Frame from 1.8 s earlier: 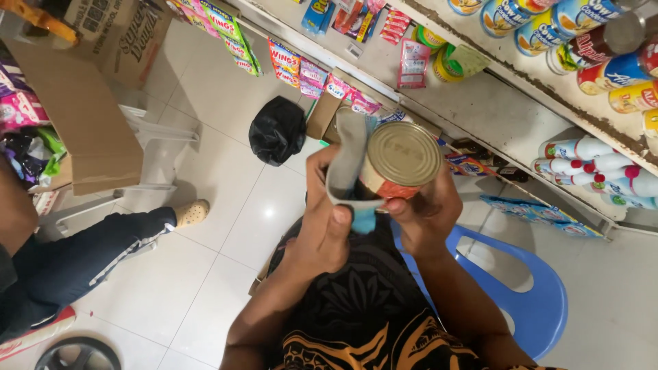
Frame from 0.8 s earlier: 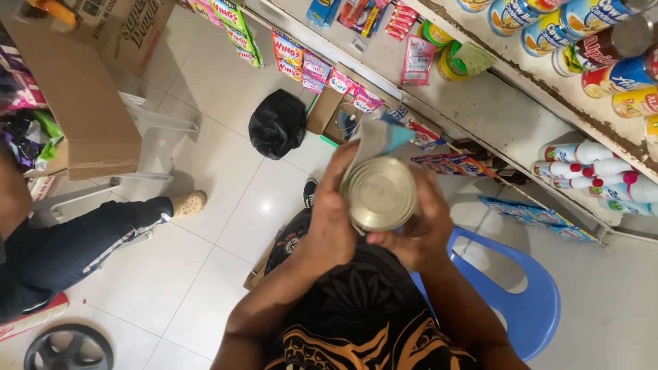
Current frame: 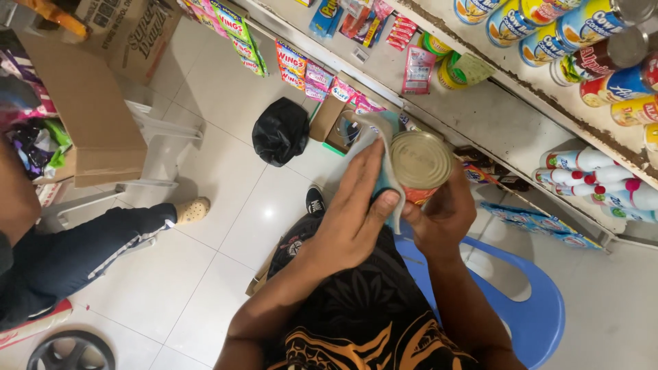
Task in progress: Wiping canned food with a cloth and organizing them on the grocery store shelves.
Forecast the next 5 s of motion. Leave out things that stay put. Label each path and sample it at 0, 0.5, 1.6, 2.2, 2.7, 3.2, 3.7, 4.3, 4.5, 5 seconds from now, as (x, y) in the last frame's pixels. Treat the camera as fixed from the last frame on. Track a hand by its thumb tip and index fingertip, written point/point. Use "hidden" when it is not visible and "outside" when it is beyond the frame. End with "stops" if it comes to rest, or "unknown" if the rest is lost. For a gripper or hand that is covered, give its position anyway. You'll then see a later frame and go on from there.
tin can with orange-red label: (418, 166) (396, 179) (394, 180) (405, 181) (435, 190) (454, 193) (452, 221) (453, 184) (454, 180) (445, 177)
blue and grey cloth: (385, 164) (372, 190) (379, 200) (401, 204) (421, 196) (441, 194) (440, 224) (434, 185) (436, 183) (428, 179)
left hand: (395, 195)/(383, 140) (396, 205)/(379, 137) (423, 220)/(388, 139) (438, 203)/(367, 145) (470, 225)/(430, 153) (482, 226)/(457, 150) (469, 261)/(473, 179) (476, 214)/(447, 141) (481, 205)/(446, 136) (471, 202)/(444, 135)
right hand: (387, 204)/(435, 153) (378, 207)/(419, 160) (395, 208)/(422, 164) (411, 213)/(409, 175) (450, 191)/(421, 176) (457, 196)/(437, 188) (459, 226)/(434, 191) (463, 187)/(445, 179) (464, 184)/(445, 177) (455, 186)/(437, 168)

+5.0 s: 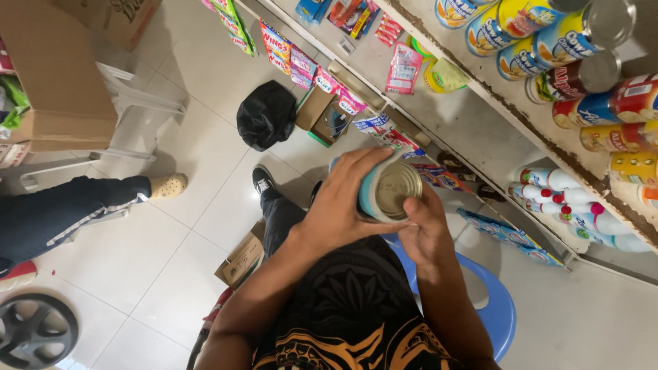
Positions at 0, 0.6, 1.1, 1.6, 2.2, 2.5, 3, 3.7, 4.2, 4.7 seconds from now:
tin can with orange-red label: (394, 190) (381, 189) (399, 194) (417, 201) (410, 202) (410, 205) (406, 211) (403, 211) (401, 218) (404, 228)
blue and grey cloth: (369, 192) (357, 188) (376, 191) (398, 206) (384, 204) (385, 205) (381, 212) (378, 214) (376, 220) (380, 232)
left hand: (409, 220)/(387, 149) (401, 228)/(382, 152) (423, 235)/(395, 148) (405, 241)/(417, 157) (423, 244)/(416, 154) (422, 244)/(417, 164) (421, 248)/(413, 170) (420, 254)/(414, 173) (420, 260)/(414, 179) (420, 267)/(421, 191)
right hand: (406, 199)/(394, 177) (412, 187)/(381, 166) (422, 192)/(397, 173) (445, 196)/(410, 183) (438, 198)/(406, 185) (436, 201)/(405, 188) (429, 206)/(404, 177) (430, 209)/(405, 177) (424, 218)/(404, 183) (418, 219)/(398, 210)

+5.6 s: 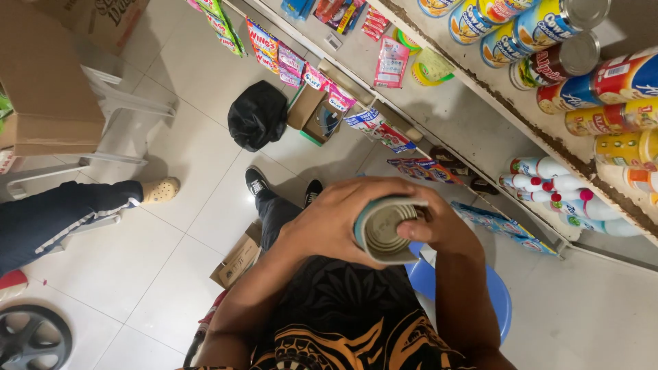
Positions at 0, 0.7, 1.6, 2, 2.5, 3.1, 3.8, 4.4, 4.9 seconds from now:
tin can with orange-red label: (391, 226) (376, 205) (379, 203) (382, 198) (379, 198) (383, 200) (391, 221) (377, 206) (367, 208)
blue and grey cloth: (362, 227) (348, 208) (351, 206) (354, 200) (350, 202) (356, 203) (364, 224) (353, 213) (345, 215)
left hand: (394, 263)/(404, 186) (390, 238)/(382, 163) (395, 230)/(384, 161) (399, 226)/(379, 149) (396, 230)/(375, 156) (399, 227)/(381, 158) (398, 259)/(405, 183) (399, 241)/(386, 168) (390, 239)/(371, 171)
right hand: (398, 234)/(386, 199) (384, 211)/(377, 172) (387, 209)/(381, 169) (387, 206)/(383, 161) (387, 206)/(381, 166) (384, 209)/(376, 169) (396, 238)/(391, 186) (390, 196)/(376, 167) (382, 201)/(372, 170)

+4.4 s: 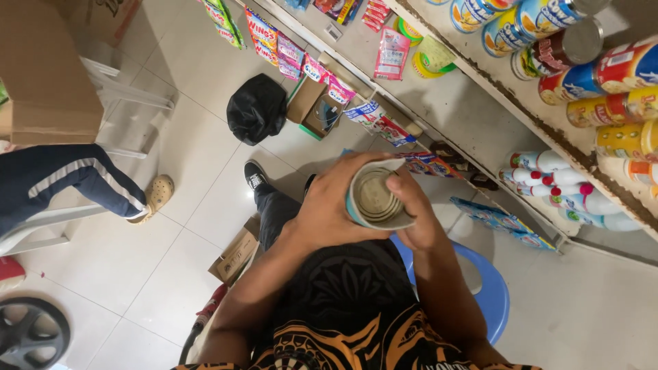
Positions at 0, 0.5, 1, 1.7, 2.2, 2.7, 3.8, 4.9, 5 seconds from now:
tin can with orange-red label: (376, 195) (366, 198) (344, 188) (306, 185) (288, 190) (289, 184) (278, 175) (282, 179) (282, 179)
blue and grey cloth: (352, 200) (343, 203) (316, 190) (268, 183) (249, 186) (247, 179) (234, 172) (237, 175) (238, 176)
left hand: (398, 229)/(385, 154) (389, 227)/(370, 158) (365, 217)/(350, 142) (317, 215)/(305, 139) (295, 219)/(286, 149) (293, 212)/(284, 140) (283, 202)/(269, 128) stops
right hand: (389, 186)/(376, 157) (381, 191)/(372, 161) (360, 180)/(353, 148) (326, 180)/(325, 149) (308, 188)/(307, 158) (312, 183)/(310, 156) (302, 173)/(301, 142) (308, 178)/(305, 147) (308, 178)/(306, 146)

